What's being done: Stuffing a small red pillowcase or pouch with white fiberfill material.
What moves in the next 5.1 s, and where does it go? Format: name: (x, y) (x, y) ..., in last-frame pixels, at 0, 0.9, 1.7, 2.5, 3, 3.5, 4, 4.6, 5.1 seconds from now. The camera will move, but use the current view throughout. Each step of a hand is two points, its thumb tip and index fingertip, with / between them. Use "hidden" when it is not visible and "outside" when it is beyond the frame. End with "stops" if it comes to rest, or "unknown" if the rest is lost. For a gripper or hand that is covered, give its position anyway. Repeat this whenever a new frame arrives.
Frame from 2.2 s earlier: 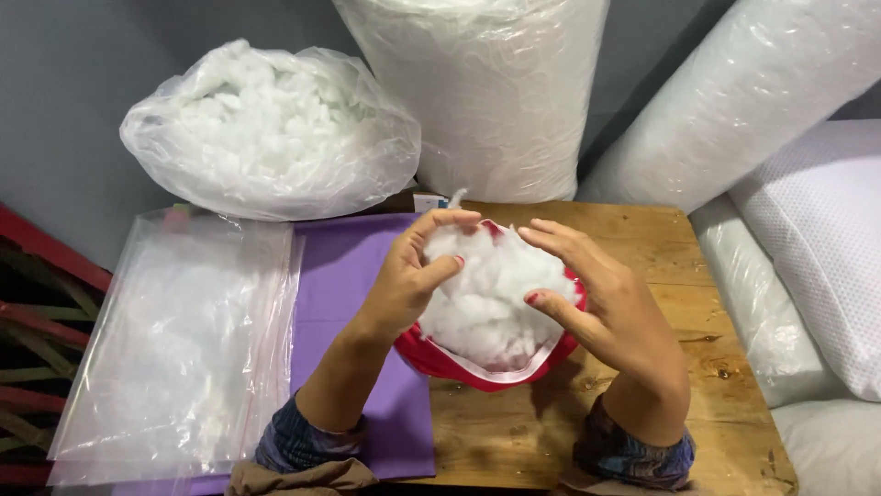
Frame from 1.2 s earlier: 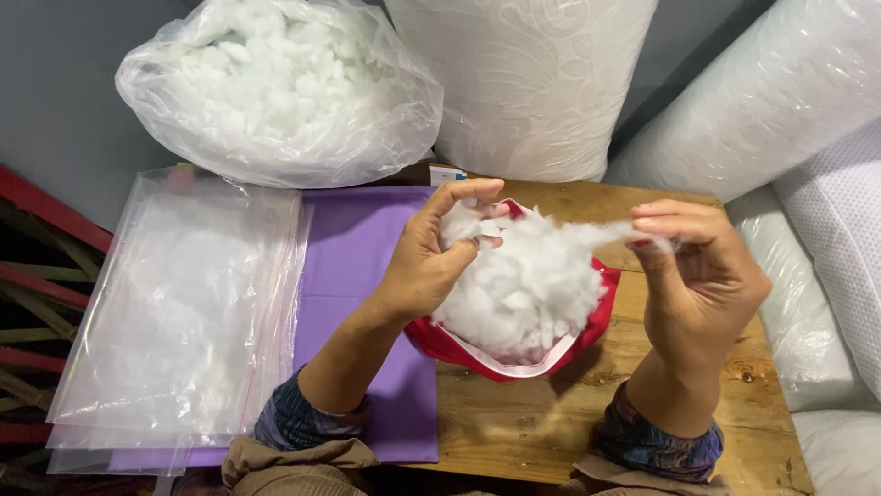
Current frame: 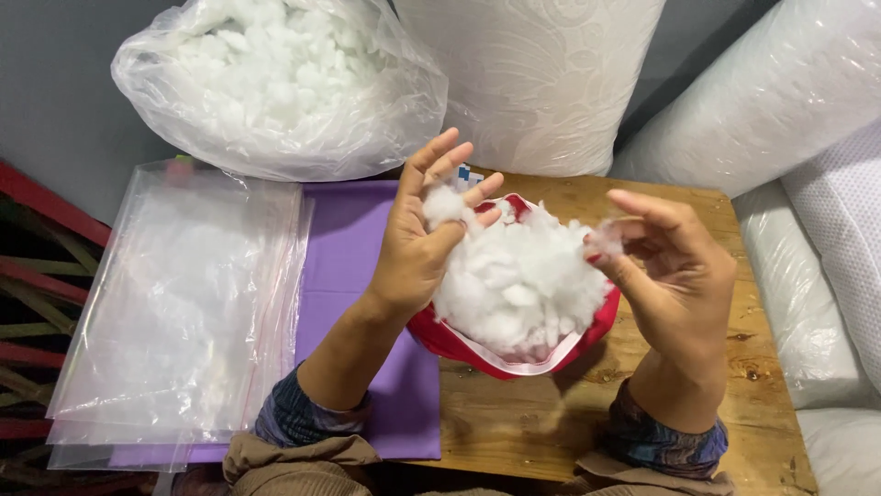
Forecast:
small tuft of white fiberfill: (449, 208) (503, 215) (482, 208) (522, 222) (513, 241) (541, 224) (617, 250) (537, 242) (572, 255)
left hand: (461, 228)/(451, 136) (509, 229)/(516, 185) (493, 213)/(505, 194) (498, 228)/(500, 213) (518, 244)/(508, 224) (503, 227)/(510, 208) (498, 224)/(488, 213) (514, 258)/(522, 224) (496, 230)/(484, 203)
right hand: (587, 252)/(616, 194) (539, 242)/(545, 216) (591, 229)/(602, 227) (564, 236)/(568, 236) (543, 277)/(543, 279) (587, 246)/(598, 246) (713, 321)/(726, 295) (567, 251)/(559, 241) (608, 272)/(605, 268)

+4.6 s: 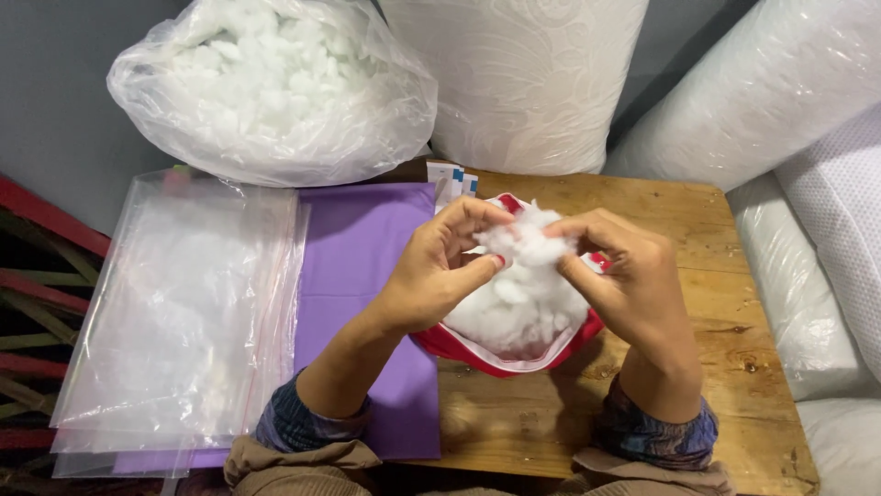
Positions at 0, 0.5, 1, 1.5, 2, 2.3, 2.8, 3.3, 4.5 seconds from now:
small tuft of white fiberfill: (524, 241) (558, 253) (580, 247) hidden hidden hidden hidden hidden hidden
left hand: (503, 258)/(509, 224) (483, 230)/(471, 204) (452, 233)/(472, 215) (485, 333)/(489, 272) (484, 269)/(476, 238) (478, 278)/(480, 214) (391, 280)/(395, 281) (443, 270)/(443, 246) (509, 283)/(499, 220)
right hand: (555, 249)/(546, 239) (595, 268)/(591, 264) (595, 254)/(599, 246) (512, 318)/(503, 277) (517, 275)/(522, 244) (528, 286)/(516, 230) (460, 316)/(445, 288) (517, 274)/(496, 257) (527, 251)/(524, 205)

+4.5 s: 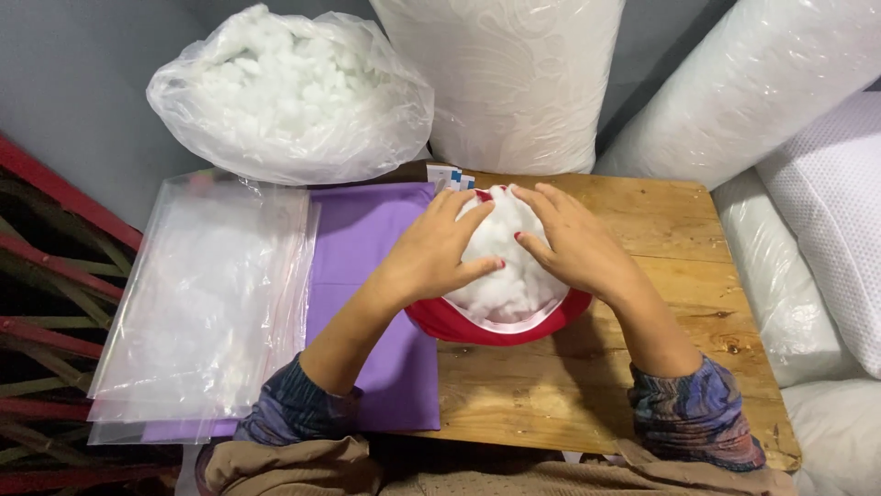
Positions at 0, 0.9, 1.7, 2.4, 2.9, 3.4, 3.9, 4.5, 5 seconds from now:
large clump of white fiberfill: hidden hidden hidden hidden (283, 83) (324, 28) (428, 158) (458, 195) (447, 204)
left hand: (499, 262)/(490, 206) (446, 240)/(439, 176) (270, 148)/(286, 147) (283, 64)/(282, 27) (268, 93)/(265, 79) (240, 76)/(233, 70) (381, 144)/(411, 126) (470, 198)/(465, 194) (463, 200)/(452, 200)
right hand: (516, 233)/(512, 194) (470, 232)/(460, 175) (332, 128)/(337, 128) (326, 93)/(308, 64) (286, 109)/(257, 55) (339, 29)/(338, 11) (456, 191)/(451, 171) (482, 254)/(467, 239) (525, 236)/(513, 221)

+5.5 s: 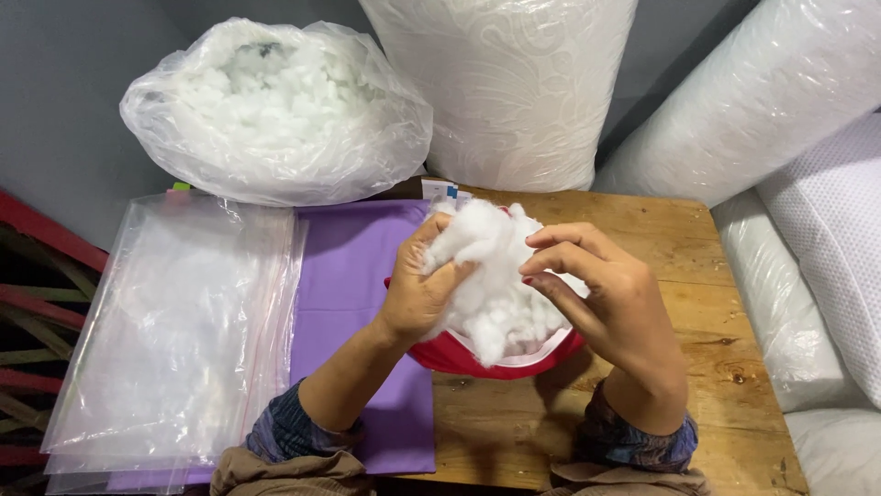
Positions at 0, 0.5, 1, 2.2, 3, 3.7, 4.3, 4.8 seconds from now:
large clump of white fiberfill: (474, 262) (479, 268) (487, 281) (479, 276) (423, 254) (476, 292) (472, 299) (467, 300)
left hand: (479, 256)/(470, 241) (486, 261)/(479, 242) (482, 285)/(496, 262) (480, 277)/(490, 250) (439, 242)/(441, 208) (480, 291)/(502, 242) (465, 315)/(496, 220) (480, 324)/(490, 211)
right hand: (530, 278)/(527, 275) (543, 285)/(531, 278) (539, 292)/(525, 288) (541, 276)/(523, 260) (519, 281)/(521, 257) (536, 279)/(531, 274) (543, 251)/(548, 250) (512, 283)/(501, 278)

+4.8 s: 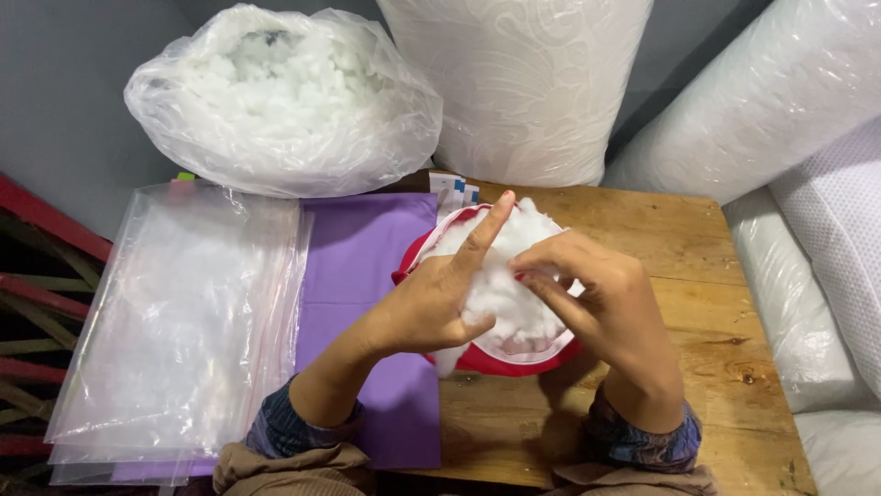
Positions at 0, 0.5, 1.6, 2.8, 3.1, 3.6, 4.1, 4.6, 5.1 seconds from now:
large clump of white fiberfill: (476, 293) (477, 300) (460, 303) (484, 293) (485, 291) (474, 280) (487, 298) (485, 281) (481, 292)
left hand: (488, 318)/(502, 203) (472, 298)/(488, 188) (465, 298)/(506, 221) (492, 287)/(504, 234) (501, 312)/(513, 234) (478, 276)/(492, 221) (480, 295)/(509, 225) (473, 283)/(494, 216) (476, 291)/(503, 218)
right hand: (523, 277)/(513, 272) (574, 266)/(556, 247) (569, 242)/(573, 222) (566, 311)/(535, 239) (542, 275)/(532, 260) (670, 237)/(669, 228) (551, 298)/(527, 297) (617, 264)/(623, 247) (507, 295)/(514, 294)

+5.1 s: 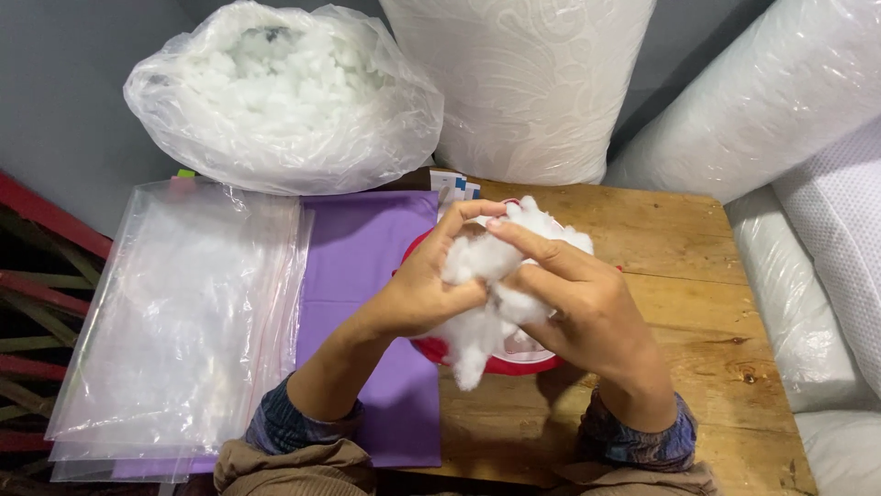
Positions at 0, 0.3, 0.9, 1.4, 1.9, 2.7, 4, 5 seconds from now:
large clump of white fiberfill: (482, 289) (477, 293) (487, 289) (475, 276) (485, 271) (489, 287) (490, 297) (482, 280)
left hand: (477, 288)/(505, 215) (484, 293)/(509, 208) (479, 289)/(498, 211) (471, 254)/(470, 193) (488, 248)/(493, 201) (493, 292)/(497, 222) (494, 292)/(494, 254) (481, 261)/(481, 246)
right hand: (508, 293)/(515, 292) (532, 291)/(550, 287) (519, 304)/(512, 253) (607, 261)/(619, 250) (501, 272)/(508, 267) (542, 286)/(549, 221) (522, 293)/(523, 282) (527, 283)/(531, 267)

